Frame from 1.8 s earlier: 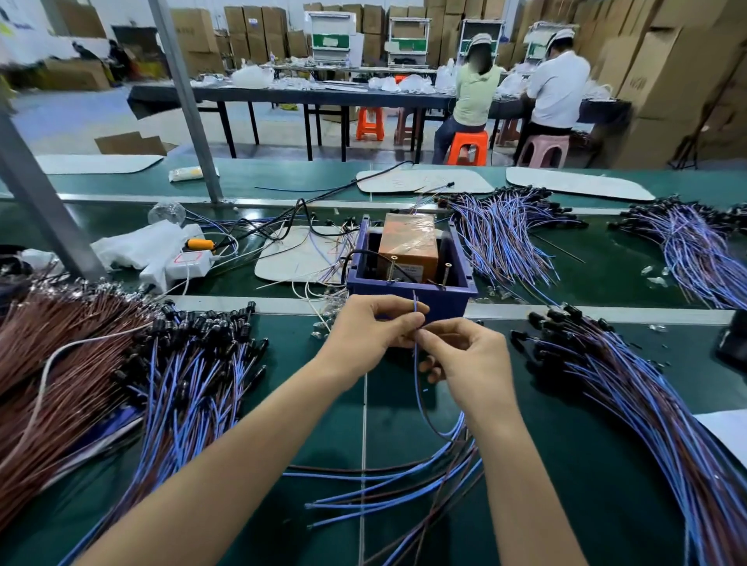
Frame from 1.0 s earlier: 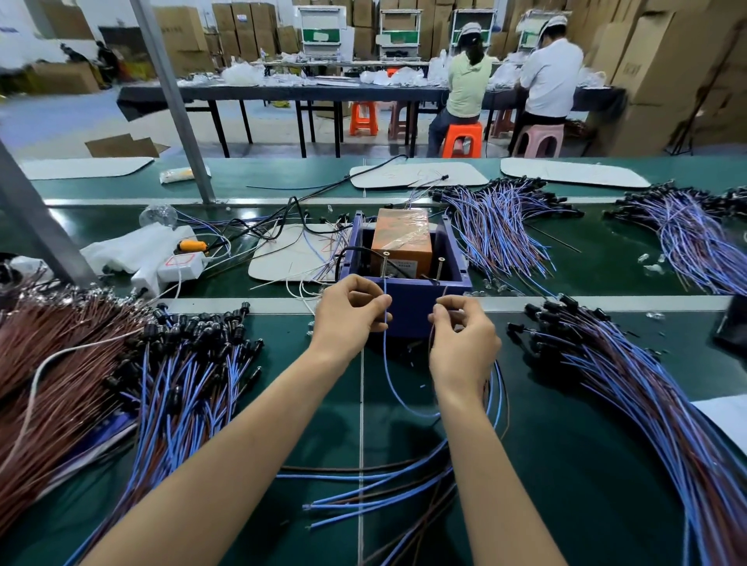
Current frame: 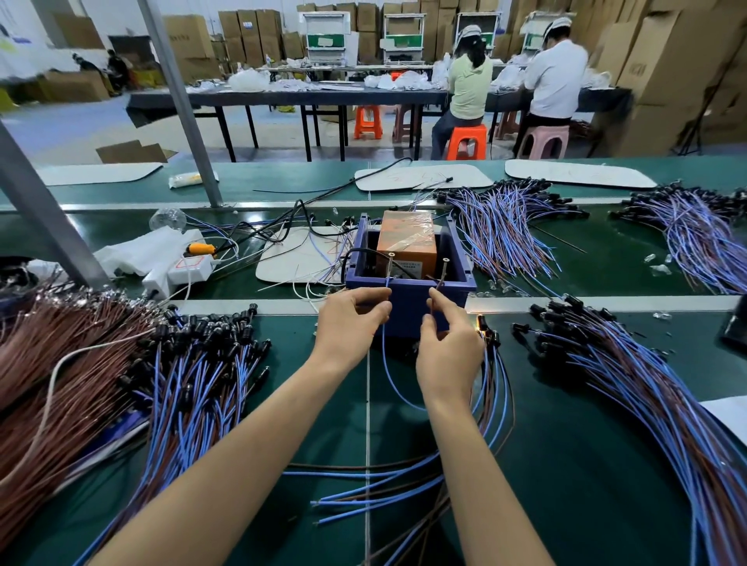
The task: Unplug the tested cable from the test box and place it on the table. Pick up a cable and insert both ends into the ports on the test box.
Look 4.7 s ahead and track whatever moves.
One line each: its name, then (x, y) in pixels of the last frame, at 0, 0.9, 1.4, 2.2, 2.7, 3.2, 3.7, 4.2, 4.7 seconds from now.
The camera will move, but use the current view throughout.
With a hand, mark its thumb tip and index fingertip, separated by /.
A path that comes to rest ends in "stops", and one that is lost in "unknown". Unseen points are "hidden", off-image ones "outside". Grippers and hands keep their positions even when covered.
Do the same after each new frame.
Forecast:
blue and brown cable with black lamp socket: (418, 407) (404, 456) (400, 477) hidden hidden hidden hidden hidden hidden
blue and brown cable with black lamp socket: hidden hidden hidden (398, 393) (460, 298) (430, 412) (437, 418) (439, 415) (436, 407)
left hand: (384, 305)/(390, 291) (245, 387)/(259, 387) (256, 395)/(283, 375) (388, 432)/(420, 450) (400, 348)/(400, 275) (396, 329)/(407, 322) (399, 304)/(398, 308) (387, 294)/(393, 301) (385, 291)/(391, 298)
right hand: (430, 313)/(434, 286) (385, 393)/(376, 422) (380, 430)/(390, 458) (417, 322)/(394, 317) (456, 303)/(447, 297) (393, 376)/(385, 364) (429, 328)/(429, 316) (444, 319)/(438, 302) (445, 317)/(441, 301)

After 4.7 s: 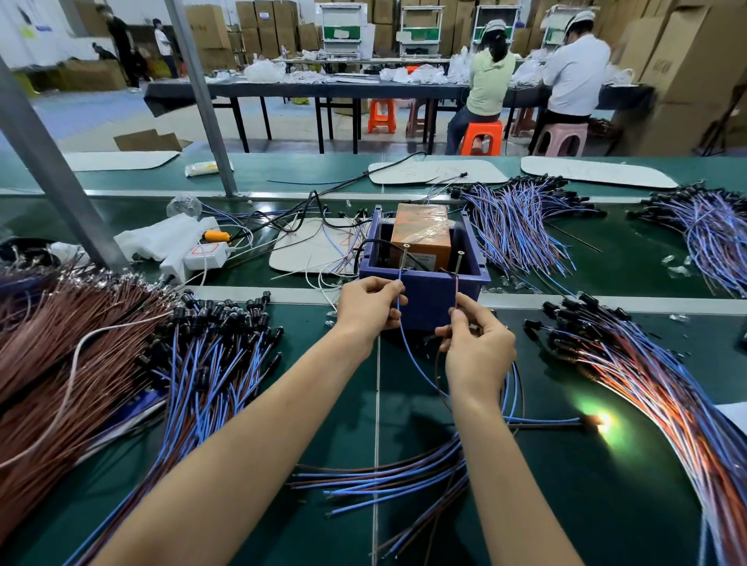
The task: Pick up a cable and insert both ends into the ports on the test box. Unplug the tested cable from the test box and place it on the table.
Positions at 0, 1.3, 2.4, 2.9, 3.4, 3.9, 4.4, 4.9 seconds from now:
blue and brown cable with black lamp socket: (446, 398) (458, 413) hidden hidden hidden hidden hidden hidden
blue and brown cable with black lamp socket: hidden hidden (374, 351) (502, 389) (471, 221) (435, 346) (418, 368) (436, 418)
left hand: (399, 282)/(404, 289) (354, 405)/(373, 392) (374, 301)/(394, 280) (432, 547)/(439, 552) (476, 207)/(470, 140) (416, 306)/(432, 278) (414, 326)/(430, 321) (434, 329)/(441, 343)
right hand: (458, 310)/(455, 293) (545, 395)/(513, 367) (371, 362)/(336, 369) (500, 299)/(491, 277) (477, 219)/(456, 195) (418, 350)/(406, 346) (407, 376)/(395, 358) (424, 310)/(420, 313)

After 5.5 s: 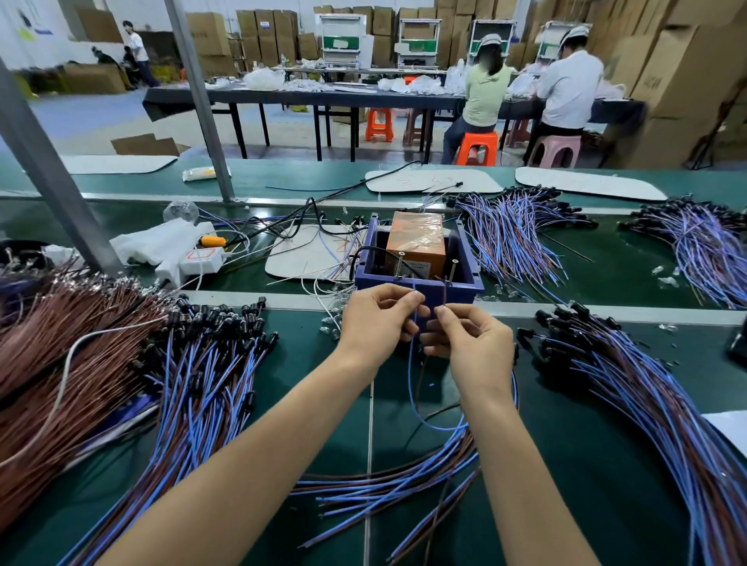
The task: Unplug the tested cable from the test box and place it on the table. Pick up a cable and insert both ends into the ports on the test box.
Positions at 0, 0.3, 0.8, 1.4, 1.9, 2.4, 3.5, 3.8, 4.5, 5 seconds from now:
blue and brown cable with black lamp socket: (432, 425) (432, 421) (429, 418) (428, 415) (417, 454) (404, 481) hidden hidden hidden hidden
blue and brown cable with black lamp socket: hidden hidden hidden hidden hidden hidden (457, 362) (430, 336) (414, 394) (411, 406)
left hand: (416, 294)/(423, 300) (396, 286)/(406, 299) (397, 286)/(406, 298) (392, 285)/(402, 295) (348, 345)/(393, 364) (260, 390)/(273, 374) (384, 404)/(396, 402) (422, 237)/(436, 233) (406, 325)/(419, 332) (395, 289)/(409, 289)
right hand: (441, 310)/(435, 312) (452, 304)/(452, 301) (450, 307)/(447, 303) (447, 308)/(446, 301) (402, 374)/(402, 382) (376, 459)/(384, 475) (480, 281)/(446, 283) (411, 290)/(385, 311) (420, 306)/(413, 299) (412, 302)/(408, 309)

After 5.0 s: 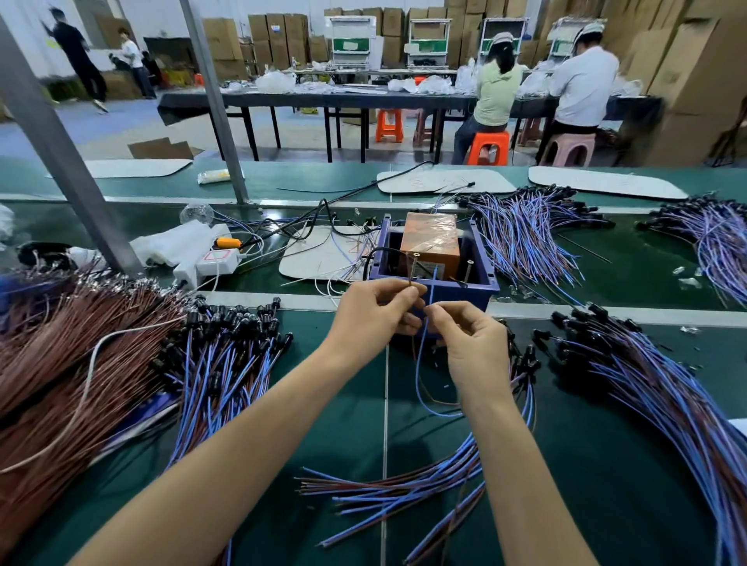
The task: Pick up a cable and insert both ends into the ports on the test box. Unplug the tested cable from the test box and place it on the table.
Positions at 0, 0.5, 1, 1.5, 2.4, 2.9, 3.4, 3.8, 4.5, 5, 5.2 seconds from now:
blue and brown cable with black lamp socket: (427, 407) (441, 413) (439, 413) (440, 416) (416, 478) (410, 477) hidden hidden hidden hidden hidden
blue and brown cable with black lamp socket: hidden hidden hidden hidden hidden (328, 343) (467, 369) (454, 335) (437, 303) (405, 380) (411, 390)
left hand: (410, 290)/(424, 290) (405, 296)/(419, 320) (406, 295)/(418, 318) (412, 299)/(425, 318) (256, 431)/(281, 398) (317, 342)/(350, 314) (418, 417)/(435, 459) (414, 304)/(423, 256) (367, 212)/(377, 200) (403, 291)/(402, 287) (409, 300)/(395, 291)
right hand: (428, 303)/(424, 310) (458, 317)/(455, 320) (454, 314)/(449, 317) (440, 318)/(435, 322) (366, 440)/(385, 461) (362, 357)/(315, 398) (499, 290)/(481, 284) (474, 274)/(455, 273) (447, 321)/(437, 312) (420, 319)/(417, 304) (408, 310)/(413, 305)

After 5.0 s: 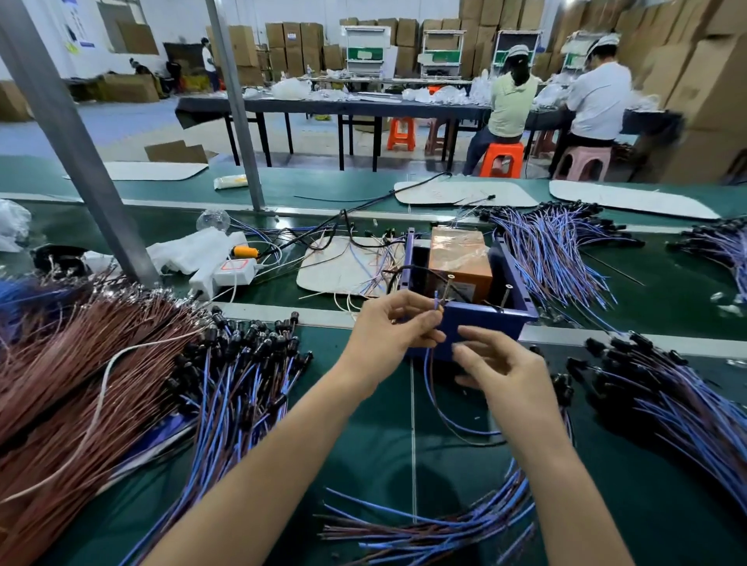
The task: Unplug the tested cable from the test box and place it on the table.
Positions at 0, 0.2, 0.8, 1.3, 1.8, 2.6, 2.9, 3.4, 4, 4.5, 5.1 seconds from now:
blue and brown cable with black lamp socket: (441, 415) (447, 426) (455, 432) (458, 432) (460, 432) (463, 434) (465, 433) (455, 430) (450, 442) (460, 430) (462, 429)
left hand: (438, 317)/(439, 313) (443, 326)/(431, 317) (437, 334)/(448, 314) (439, 341)/(446, 312) (443, 342)/(449, 310) (447, 344)/(451, 314) (447, 348)/(452, 312) (438, 343)/(451, 314) (440, 350)/(468, 343) (418, 338)/(436, 310) (418, 342)/(441, 317)
right hand: (456, 348)/(455, 331) (442, 336)/(449, 333) (469, 344)/(460, 333) (475, 348)/(479, 318) (475, 348)/(481, 318) (480, 345)/(484, 316) (481, 342)/(486, 315) (479, 339)/(482, 315) (480, 322)/(475, 325) (503, 327)/(498, 325) (493, 344)/(493, 327)

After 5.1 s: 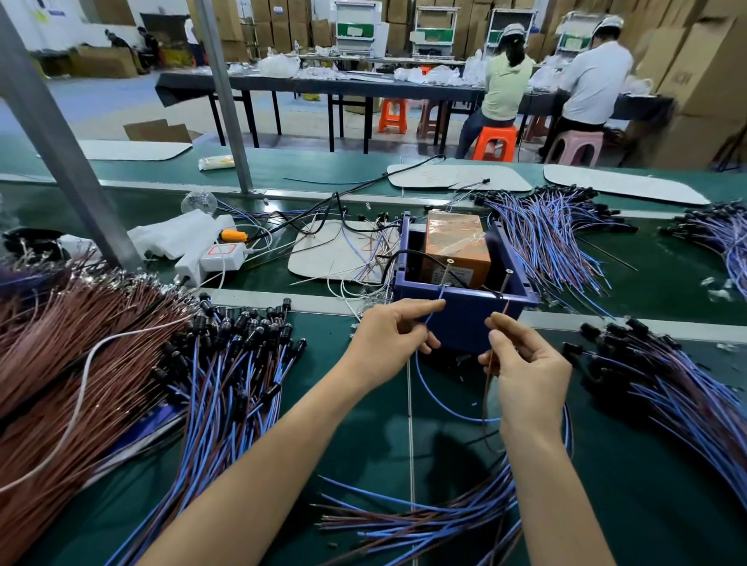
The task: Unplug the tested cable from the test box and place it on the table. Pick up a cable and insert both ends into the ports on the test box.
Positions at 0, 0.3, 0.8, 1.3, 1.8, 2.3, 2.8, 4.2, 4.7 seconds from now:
blue and brown cable with black lamp socket: (460, 417) (464, 410) (472, 398) (477, 400) (454, 459) (431, 477) (465, 510) stops
blue and brown cable with black lamp socket: hidden hidden hidden hidden hidden hidden (281, 360) (566, 243) (493, 400)
left hand: (415, 329)/(439, 304) (424, 326)/(442, 302) (421, 316)/(441, 299) (421, 316)/(441, 301) (396, 322)/(396, 332) (277, 400)/(280, 379) (333, 272)/(334, 250) (557, 219)/(595, 179) (492, 367)/(508, 360)
right hand: (492, 330)/(492, 314) (485, 328)/(492, 303) (485, 324)/(491, 296) (483, 327)/(488, 301) (453, 404)/(456, 425) (390, 469)/(405, 512) (374, 430)/(396, 488) (569, 245)/(550, 284) (487, 395)/(463, 409)

